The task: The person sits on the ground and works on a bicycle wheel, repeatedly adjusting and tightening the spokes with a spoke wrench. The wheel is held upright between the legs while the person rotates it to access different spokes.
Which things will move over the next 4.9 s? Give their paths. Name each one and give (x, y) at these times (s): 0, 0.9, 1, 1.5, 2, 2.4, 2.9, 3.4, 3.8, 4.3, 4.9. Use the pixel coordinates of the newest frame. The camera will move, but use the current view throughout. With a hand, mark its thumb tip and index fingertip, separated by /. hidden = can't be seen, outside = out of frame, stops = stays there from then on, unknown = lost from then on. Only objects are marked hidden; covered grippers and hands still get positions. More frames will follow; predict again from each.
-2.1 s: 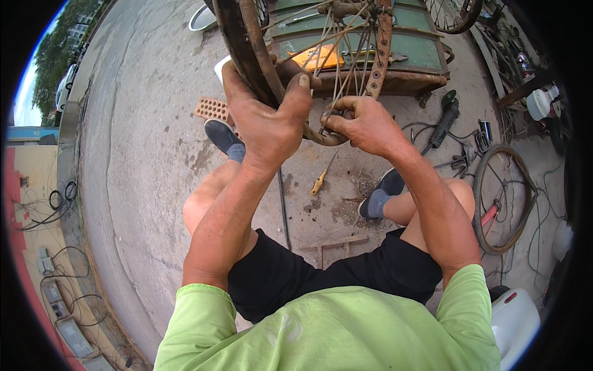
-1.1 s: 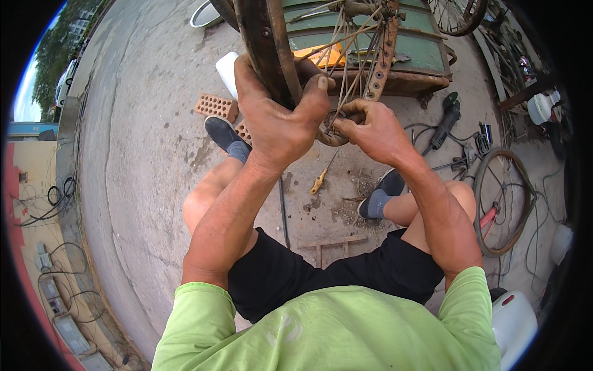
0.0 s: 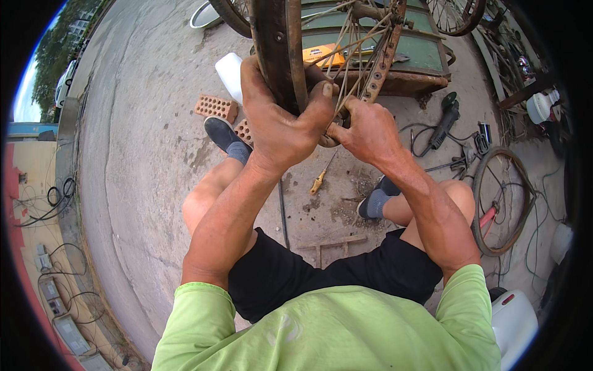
rusty spoked wheel without tire: (324, 42) (318, 41) (317, 42) (323, 41) (325, 42) (322, 41) (319, 39) (318, 41) (325, 41) (308, 43) (322, 41)
small dark metal spoke wrench: hidden hidden hidden (330, 124) (332, 125) (334, 125) (332, 122) (336, 124) (338, 124) (347, 123) (335, 122)
left hand: (328, 87)/(287, 59) (317, 82)/(286, 59) (322, 84)/(286, 61) (325, 85)/(284, 62) (325, 86)/(286, 60) (320, 82)/(280, 59) (317, 81)/(279, 60) (318, 86)/(280, 63) (327, 90)/(286, 64) (315, 88)/(279, 61) (320, 88)/(284, 64)
right hand: (329, 128)/(346, 113) (330, 126)/(341, 125) (331, 125)/(347, 120) (332, 126)/(342, 119) (328, 125)/(336, 123) (332, 118)/(331, 118) (328, 123)/(329, 124) (336, 118)/(341, 120) (339, 117)/(341, 116) (354, 117)/(357, 114) (340, 118)/(339, 116)

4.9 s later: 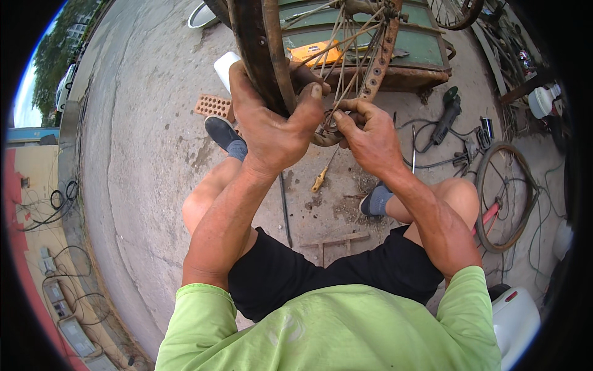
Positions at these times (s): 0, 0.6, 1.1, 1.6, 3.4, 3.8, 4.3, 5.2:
rusty spoked wheel without tire: (315, 39) (312, 39) (318, 40) (316, 32) outside outside outside outside
left hand: (314, 87)/(277, 64) (311, 85)/(274, 64) (311, 88)/(275, 64) (309, 89)/(275, 65) (326, 95)/(292, 62) (324, 96)/(289, 67) (332, 94)/(294, 69) (319, 93)/(283, 70)
right hand: (337, 116)/(337, 114) (334, 114)/(332, 112) (331, 112)/(332, 115) (331, 115)/(329, 114) (329, 109)/(324, 113) (324, 110)/(332, 124) (335, 109)/(349, 129) (325, 112)/(332, 120)

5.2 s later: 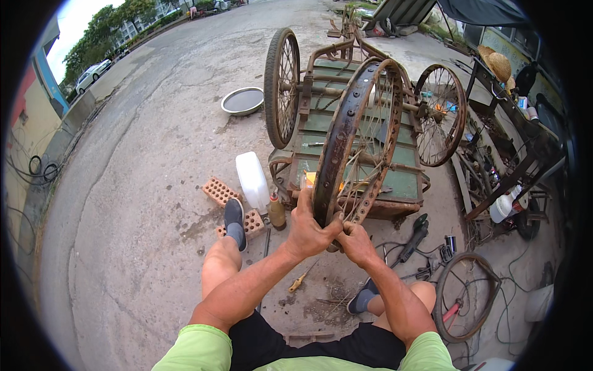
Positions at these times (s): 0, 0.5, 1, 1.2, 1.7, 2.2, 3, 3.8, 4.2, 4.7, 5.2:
rusty spoked wheel without tire: (359, 147) (373, 148) (361, 171) (357, 172) (360, 175) (358, 176) (354, 175) (351, 175) (357, 176) stops
right hand: (331, 227)/(332, 234) (338, 227)/(334, 238) (331, 225)/(323, 226) (326, 224)/(328, 234) (329, 225)/(322, 231) (329, 224)/(321, 226) (326, 226)/(328, 227) (326, 227)/(325, 234) stops

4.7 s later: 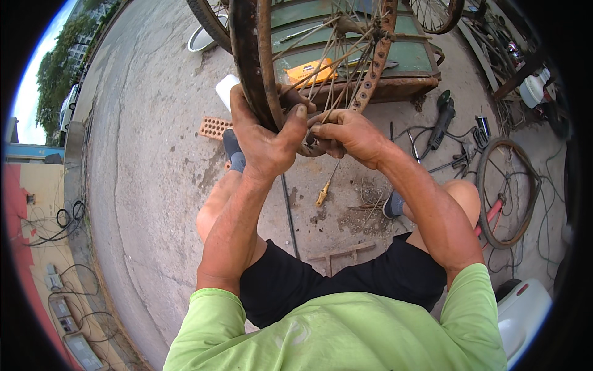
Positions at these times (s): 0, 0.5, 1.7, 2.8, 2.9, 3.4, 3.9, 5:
rusty spoked wheel without tire: (313, 48) (311, 48) (303, 52) (280, 62) (284, 64) (293, 58) (283, 62) (272, 67)
small dark metal spoke wrench: (311, 138) (312, 138) (311, 141) (314, 148) (317, 148) (323, 139) (318, 139) (301, 144)
left hand: (300, 107)/(271, 87) (295, 107)/(266, 87) (298, 112)/(265, 89) (268, 83)/(239, 53) (278, 88)/(245, 56) (283, 89)/(250, 54) (273, 86)/(241, 54) (253, 96)/(232, 73)
right hand: (310, 127)/(310, 135) (313, 125)/(312, 134) (305, 132)/(322, 140) (312, 143)/(325, 141) (315, 145)/(329, 142) (328, 142)/(321, 129) (317, 141)/(311, 127) (300, 138)/(299, 137)

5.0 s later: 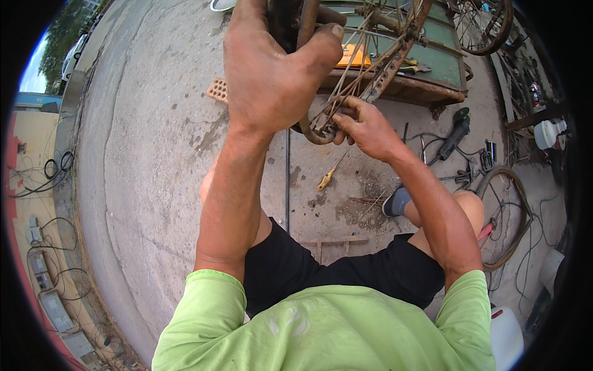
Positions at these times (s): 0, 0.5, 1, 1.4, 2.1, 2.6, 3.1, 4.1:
rusty spoked wheel without tire: (357, 32) (348, 32) (350, 33) (347, 35) (340, 36) (340, 38) (343, 40) (356, 43)
left hand: (330, 55)/(304, 24) (321, 51)/(294, 20) (324, 49)/(299, 22) (323, 46)/(296, 22) (320, 49)/(294, 26) (321, 49)/(294, 25) (326, 47)/(297, 24) (325, 58)/(304, 37)
right hand: (334, 116)/(330, 116) (335, 117)/(331, 115) (338, 114)/(329, 106) (335, 115)/(331, 110) (335, 116)/(338, 119) (342, 118)/(338, 113) (345, 118)/(340, 116) (333, 117)/(348, 116)

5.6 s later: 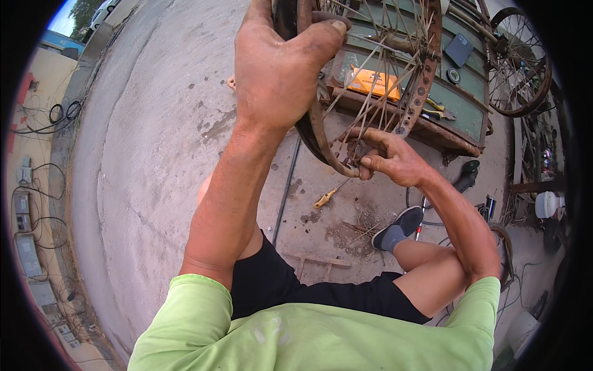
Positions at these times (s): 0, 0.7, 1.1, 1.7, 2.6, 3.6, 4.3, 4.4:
rusty spoked wheel without tire: (369, 58) (398, 86) (361, 55) (364, 56) (370, 50) (444, 85) (406, 70) (406, 70)
small dark metal spoke wrench: (358, 161) (354, 165) (354, 162) (364, 150) (347, 150) (356, 165) (366, 159) (366, 159)
left hand: (333, 48)/(308, 29) (381, 70)/(346, 43) (331, 64)/(309, 41) (312, 43)/(288, 25) (312, 50)/(290, 21) (424, 102)/(393, 51) (387, 68)/(356, 38) (387, 67)/(356, 38)
right hand: (362, 161)/(348, 141) (355, 161)/(356, 146) (357, 162)/(350, 146) (371, 150)/(365, 125) (348, 153)/(340, 142) (358, 154)/(360, 153) (371, 163)/(396, 148) (371, 163)/(396, 148)

